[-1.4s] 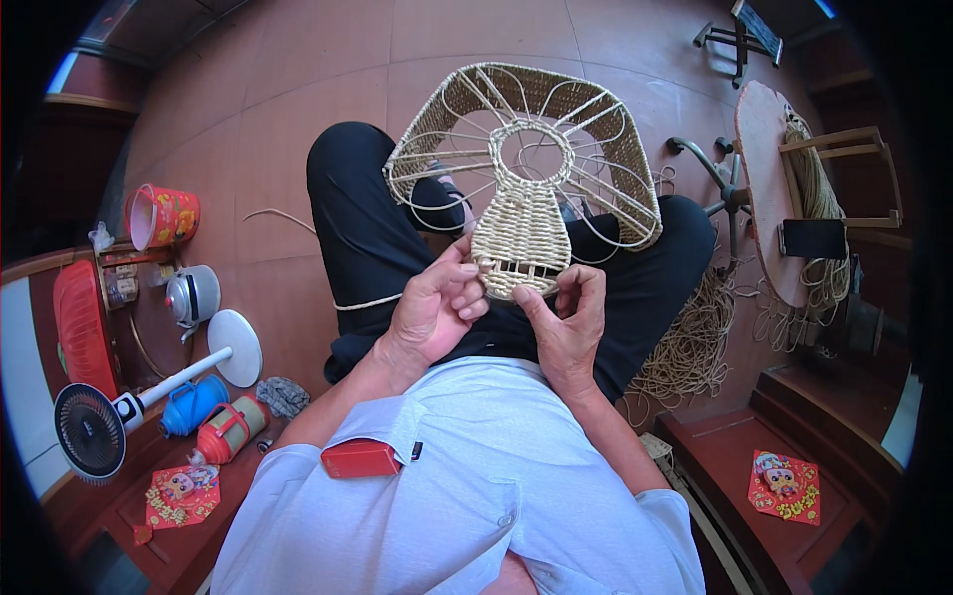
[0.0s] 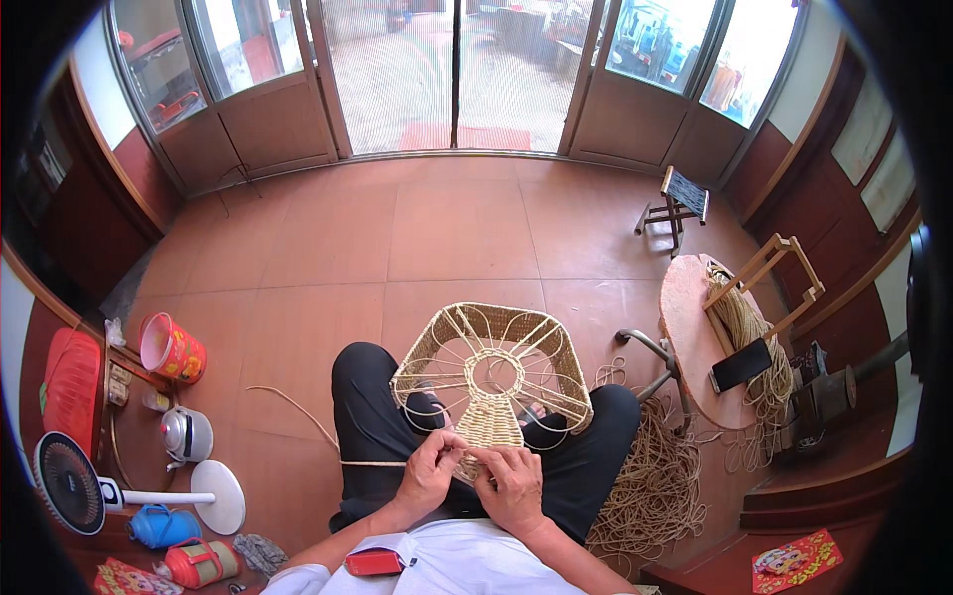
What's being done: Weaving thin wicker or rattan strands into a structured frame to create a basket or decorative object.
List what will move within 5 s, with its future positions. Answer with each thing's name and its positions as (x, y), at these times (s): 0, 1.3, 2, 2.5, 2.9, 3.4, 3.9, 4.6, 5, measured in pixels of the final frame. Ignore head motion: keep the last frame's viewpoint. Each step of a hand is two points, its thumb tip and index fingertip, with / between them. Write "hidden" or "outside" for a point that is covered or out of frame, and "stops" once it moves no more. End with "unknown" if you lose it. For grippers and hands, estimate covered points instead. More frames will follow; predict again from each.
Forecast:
long wicker weaving strand: (345, 461) (356, 439) (269, 404) (340, 459) (342, 468) (344, 474) (346, 474) (345, 477) (349, 458)
left hand: (458, 449)/(457, 444) (417, 454)/(420, 441) (230, 357)/(227, 347) (451, 457)/(451, 455) (452, 457)/(456, 455) (452, 453)/(459, 451) (453, 453)/(462, 438) (457, 455)/(452, 452) (457, 456)/(455, 447)
right hand: (484, 470)/(474, 453) (472, 480)/(458, 457) (469, 478)/(458, 456) (471, 478)/(462, 458) (471, 476)/(465, 456) (475, 470)/(479, 453) (470, 466)/(477, 454) (465, 461)/(467, 456) (474, 464)/(481, 453)

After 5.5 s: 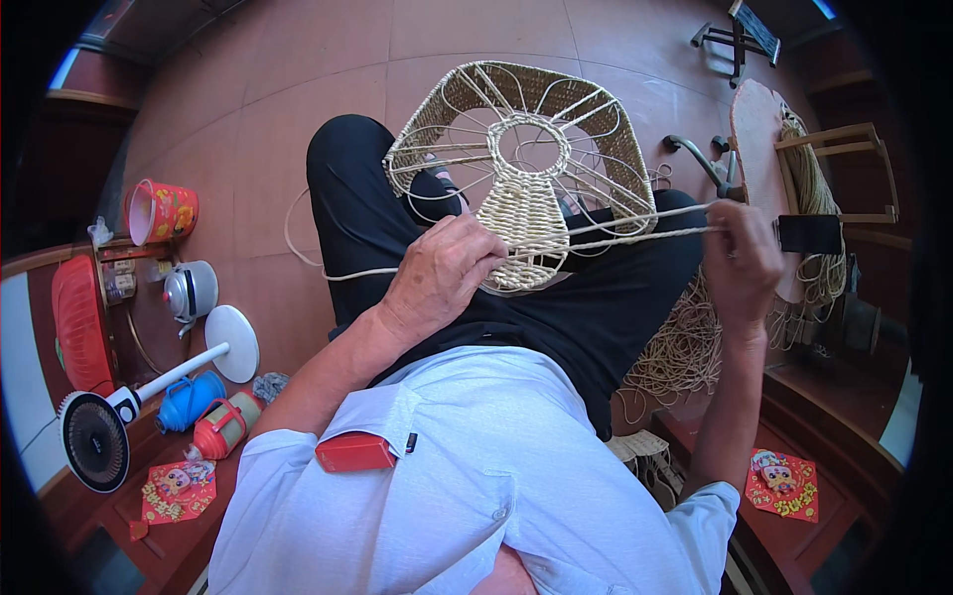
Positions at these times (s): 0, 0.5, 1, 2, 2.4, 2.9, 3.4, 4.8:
long wicker weaving strand: (655, 235) (636, 252) (606, 248) (516, 217) (519, 204) (531, 194) (529, 199) (364, 294)
left hand: (495, 261)/(494, 254) (500, 265)/(496, 262) (508, 292)/(502, 270) (497, 274)/(497, 263) stops
right hand: (714, 219)/(715, 211) (631, 298)/(643, 277) (539, 275)/(531, 250) (520, 274)/(513, 240) (521, 258)/(538, 231) (533, 261)/(560, 232) (541, 266)/(562, 244) (560, 267)/(542, 253)

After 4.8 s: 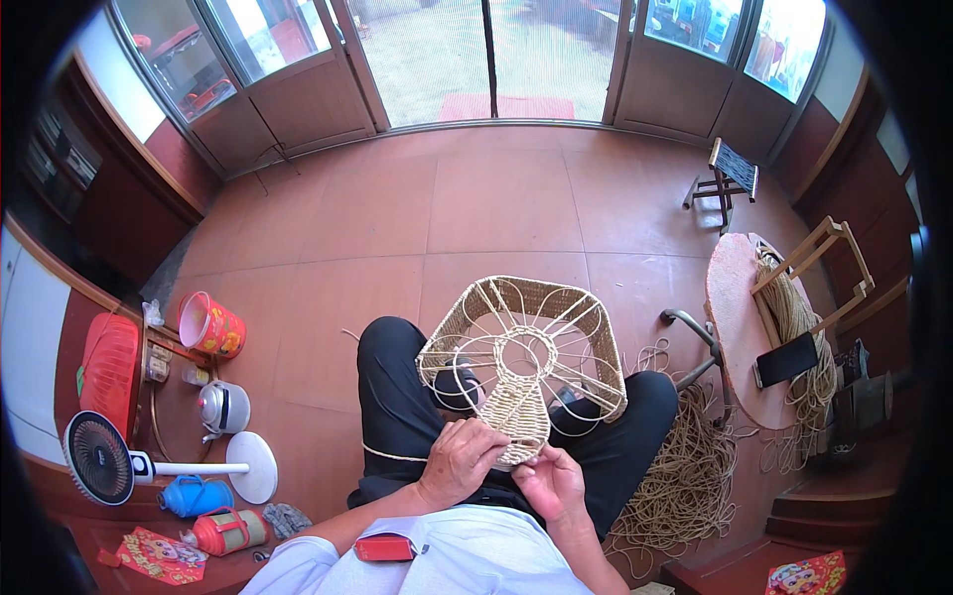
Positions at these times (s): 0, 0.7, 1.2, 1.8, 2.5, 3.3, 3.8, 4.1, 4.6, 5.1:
long wicker weaving strand: (390, 455) (392, 456) (391, 456) (404, 455) (563, 449) (623, 452) (692, 526) (679, 462) (602, 453) (614, 429)
left hand: (502, 449)/(504, 441) (504, 450)/(508, 441) (504, 450)/(507, 442) (525, 455)/(528, 443) (527, 457)/(529, 443) (548, 455)/(544, 449) (548, 459)/(543, 453) (544, 452)/(535, 447) (527, 436)/(519, 434) (525, 439)/(513, 436)
right hand: (551, 445)/(536, 435) (532, 445)/(534, 428) (547, 445)/(536, 439) (547, 445)/(546, 436) (590, 445)/(585, 447) (649, 461)/(667, 452) (810, 549)/(810, 554) (786, 483)/(796, 473) (628, 463)/(628, 465) (708, 480)/(704, 476)

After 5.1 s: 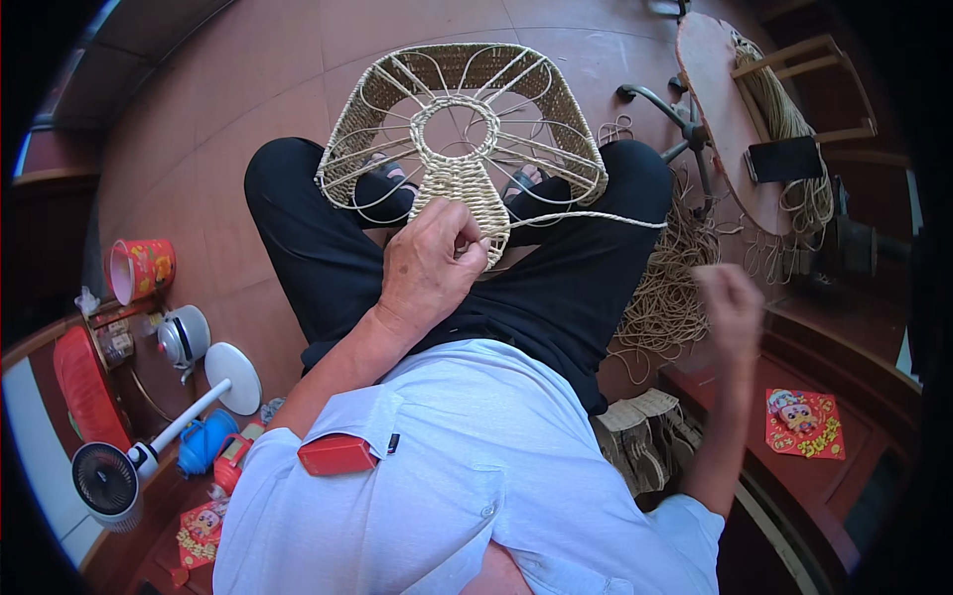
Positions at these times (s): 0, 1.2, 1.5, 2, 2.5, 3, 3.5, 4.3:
long wicker weaving strand: (596, 214) (571, 241) (655, 295) (683, 299) (587, 229) (672, 271) (590, 256) (579, 257)
left hand: (480, 241)/(464, 241) (501, 255)/(497, 239) (525, 255)/(517, 247) (526, 251)/(516, 243) (496, 229)/(483, 227) (483, 239)/(466, 240) (475, 246)/(464, 242) (462, 239)/(466, 229)
right hand: (714, 284)/(708, 278) (543, 278)/(546, 261) (759, 348)/(763, 341) (821, 373)/(832, 365) (605, 290)/(599, 254) (747, 294)/(747, 295) (502, 256)/(500, 243) (493, 245)/(500, 219)

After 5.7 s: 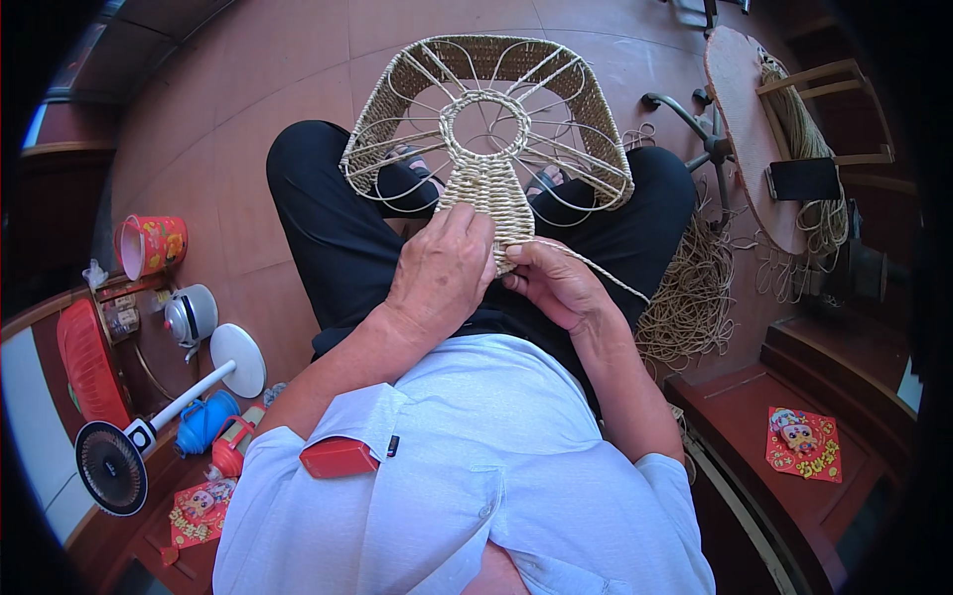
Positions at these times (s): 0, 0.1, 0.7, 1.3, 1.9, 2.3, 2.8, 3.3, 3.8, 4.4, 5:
long wicker weaving strand: (599, 269) (598, 269) (593, 270) (416, 224) (600, 277) (607, 279) (611, 280) (605, 278) (612, 280) (609, 278) (602, 277)
left hand: (488, 248)/(483, 239) (485, 247)/(480, 238) (466, 243)/(469, 234) (394, 196)/(398, 192) (483, 196)/(492, 189) (444, 256)/(449, 238) (471, 262)/(475, 225) (468, 251)/(469, 211) (477, 252)/(489, 222) (454, 253)/(469, 218) (439, 241)/(442, 211)
right hand: (512, 249)/(507, 246) (511, 250)/(504, 245) (509, 249)/(517, 228) (486, 269)/(488, 242) (486, 288)/(482, 248) (482, 282)/(478, 249) (479, 284)/(484, 259) (474, 282)/(480, 255) (473, 282)/(483, 257) (482, 272)/(488, 256) (478, 275)/(485, 253)

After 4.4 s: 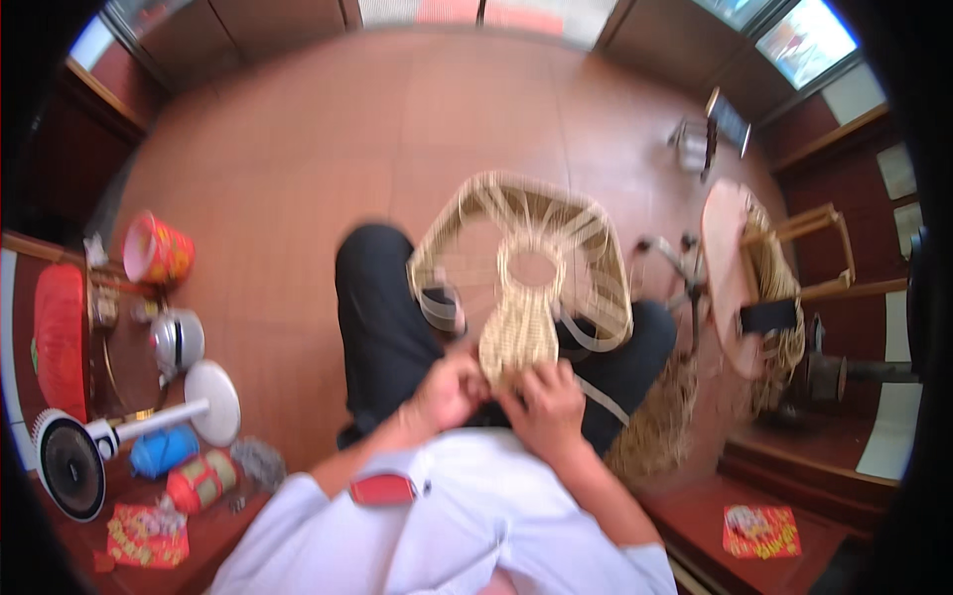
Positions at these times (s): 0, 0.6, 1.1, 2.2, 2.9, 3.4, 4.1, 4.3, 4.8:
long wicker weaving strand: (603, 402) (601, 401) (601, 400) (601, 397) (599, 398) (600, 401) (602, 401) (433, 347) (258, 347)
left hand: (480, 367)/(496, 340) (477, 357)/(477, 330) (477, 357)/(473, 328) (465, 340)/(495, 329) (477, 372)/(478, 362) (481, 359)/(475, 356) (484, 359)/(481, 340) (384, 310)/(400, 305) (69, 280)/(76, 288)

